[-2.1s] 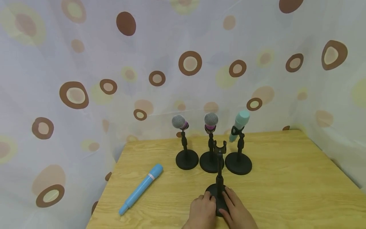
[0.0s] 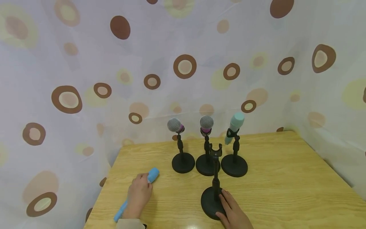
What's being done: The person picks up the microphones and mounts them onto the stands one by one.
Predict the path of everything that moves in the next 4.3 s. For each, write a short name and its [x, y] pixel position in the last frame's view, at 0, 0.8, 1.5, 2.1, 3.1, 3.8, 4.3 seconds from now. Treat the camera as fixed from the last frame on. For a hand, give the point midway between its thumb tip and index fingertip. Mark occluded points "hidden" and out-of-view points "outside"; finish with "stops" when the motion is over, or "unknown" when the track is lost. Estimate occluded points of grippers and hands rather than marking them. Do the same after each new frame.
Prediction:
blue microphone: [137, 194] [140, 196] [146, 192] [165, 174] [185, 160] [198, 145] [199, 142]
left hand: [155, 176] [151, 184] [157, 181] [170, 171] [190, 157] [202, 145] [202, 140]

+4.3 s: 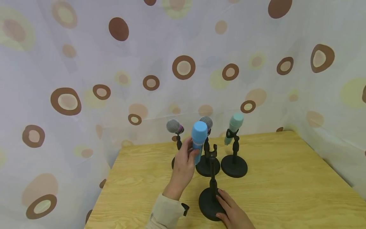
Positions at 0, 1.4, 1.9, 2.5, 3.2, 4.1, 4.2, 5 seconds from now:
blue microphone: [198, 142] [209, 140] [211, 140] [209, 140] stops
left hand: [201, 141] [215, 142] [214, 146] [215, 147] [216, 148] [211, 161] [211, 164] [221, 178]

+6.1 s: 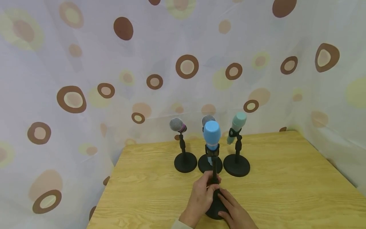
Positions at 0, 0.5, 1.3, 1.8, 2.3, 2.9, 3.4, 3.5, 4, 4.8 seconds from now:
blue microphone: [212, 141] [212, 143] [214, 149] [214, 150] [211, 151] [211, 153] [214, 155] [214, 155] [210, 158] [210, 159]

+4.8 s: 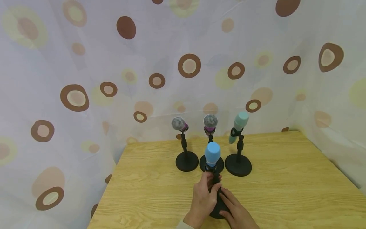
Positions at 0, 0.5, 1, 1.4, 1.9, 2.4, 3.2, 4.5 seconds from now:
blue microphone: [212, 158] [213, 159] [214, 159] [214, 159] [214, 159] [214, 160] [214, 160] [222, 157]
black microphone stand: [217, 190] [217, 191] [217, 191] [217, 191] [217, 190] [217, 191] [217, 191] [223, 187]
left hand: [221, 176] [222, 177] [223, 176] [223, 177] [224, 177] [226, 177] [225, 178] [224, 202]

